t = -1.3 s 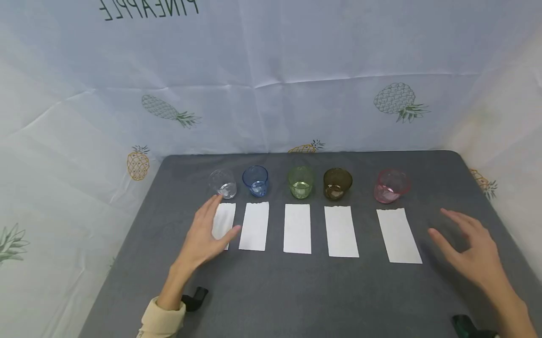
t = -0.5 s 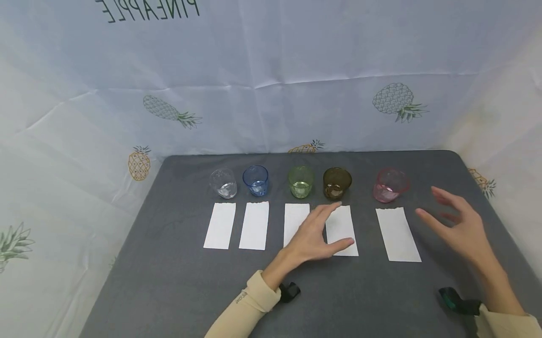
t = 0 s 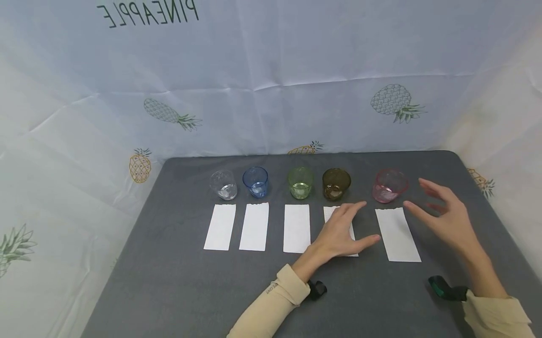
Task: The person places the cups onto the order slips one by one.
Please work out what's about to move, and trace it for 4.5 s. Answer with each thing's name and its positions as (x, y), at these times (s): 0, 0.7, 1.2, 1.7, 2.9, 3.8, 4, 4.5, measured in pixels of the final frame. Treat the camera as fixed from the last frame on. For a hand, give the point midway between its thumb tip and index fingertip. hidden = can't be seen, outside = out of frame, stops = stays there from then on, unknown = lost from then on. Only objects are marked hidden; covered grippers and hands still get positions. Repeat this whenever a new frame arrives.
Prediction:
pink glass cup: (390, 185) (390, 185) (390, 185) (390, 185) (390, 184) (403, 191) (405, 196) (407, 208)
left hand: (376, 221) (394, 226) (393, 229) (392, 231) (390, 235) stops
right hand: (417, 194) (408, 184) (405, 182) (400, 181) (395, 181) (412, 190) (415, 195) (418, 208)

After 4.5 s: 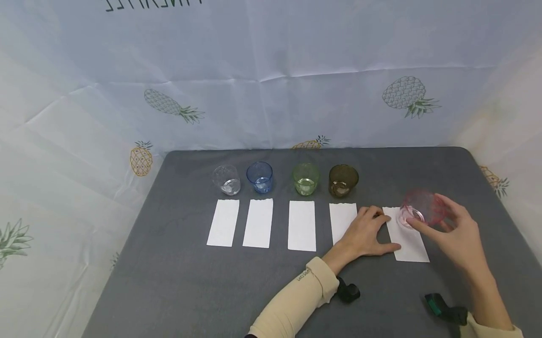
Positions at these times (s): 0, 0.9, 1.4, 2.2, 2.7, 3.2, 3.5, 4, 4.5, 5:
pink glass cup: (418, 208) (416, 221) (417, 221) stops
left hand: (398, 234) (398, 234) (400, 233) (386, 228) (359, 221) (345, 224) (343, 226) stops
right hand: (430, 208) (425, 221) (425, 221) (433, 209) (418, 197) (390, 186) (374, 184) (361, 183) (354, 180) (349, 181)

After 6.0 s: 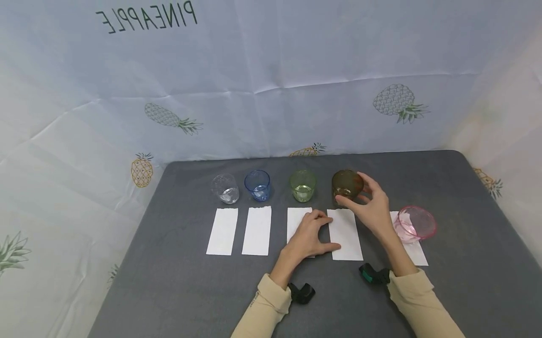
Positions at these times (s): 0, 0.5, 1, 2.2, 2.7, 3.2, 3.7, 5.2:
amber glass cup: (346, 187) (356, 191) (357, 198) (349, 217) (348, 220) stops
right hand: (351, 185) (360, 191) (362, 199) (352, 220) (351, 223) (351, 224) (351, 224) (350, 207)

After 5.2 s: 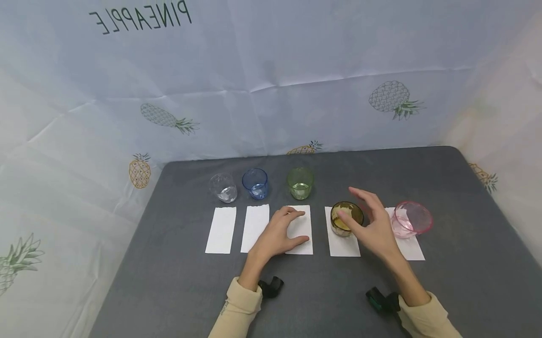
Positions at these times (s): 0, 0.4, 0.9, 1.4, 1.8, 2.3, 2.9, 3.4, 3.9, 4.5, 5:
green glass cup: (300, 183) (300, 183) (300, 183) (300, 183) (300, 183) (300, 183) (299, 183) (297, 183) (293, 188) (295, 199) (297, 210)
left hand: (307, 227) (296, 223) (291, 224) (290, 226) stops
right hand: (346, 204) (336, 193) (316, 180) (304, 175) (299, 175) (300, 177) (301, 179) (297, 178) (294, 185) (295, 198) (297, 209)

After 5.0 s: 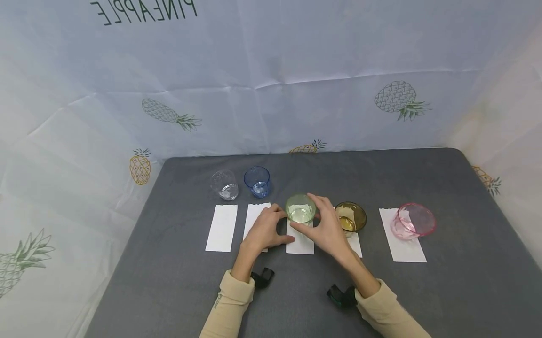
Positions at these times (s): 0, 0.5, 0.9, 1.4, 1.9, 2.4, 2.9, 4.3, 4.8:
left hand: (292, 229) (292, 229) (291, 229) (292, 229) (292, 229) (291, 228) (281, 225) (248, 224) (248, 226)
right hand: (301, 209) (300, 215) (301, 217) (301, 217) (301, 217) (299, 216) (296, 214) (280, 196) (267, 186)

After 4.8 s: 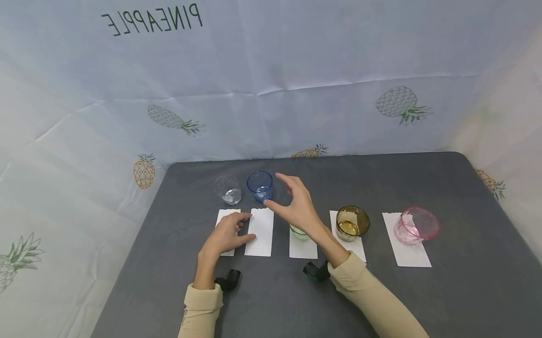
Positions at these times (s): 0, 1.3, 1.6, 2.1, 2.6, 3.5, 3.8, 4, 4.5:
blue glass cup: (261, 187) (261, 187) (259, 185) (259, 185) (260, 186) (258, 192) (255, 196) (254, 200) (256, 209)
right hand: (270, 190) (254, 182) (256, 182) (259, 183) (258, 185) (254, 191) (253, 196) (252, 200) (254, 210)

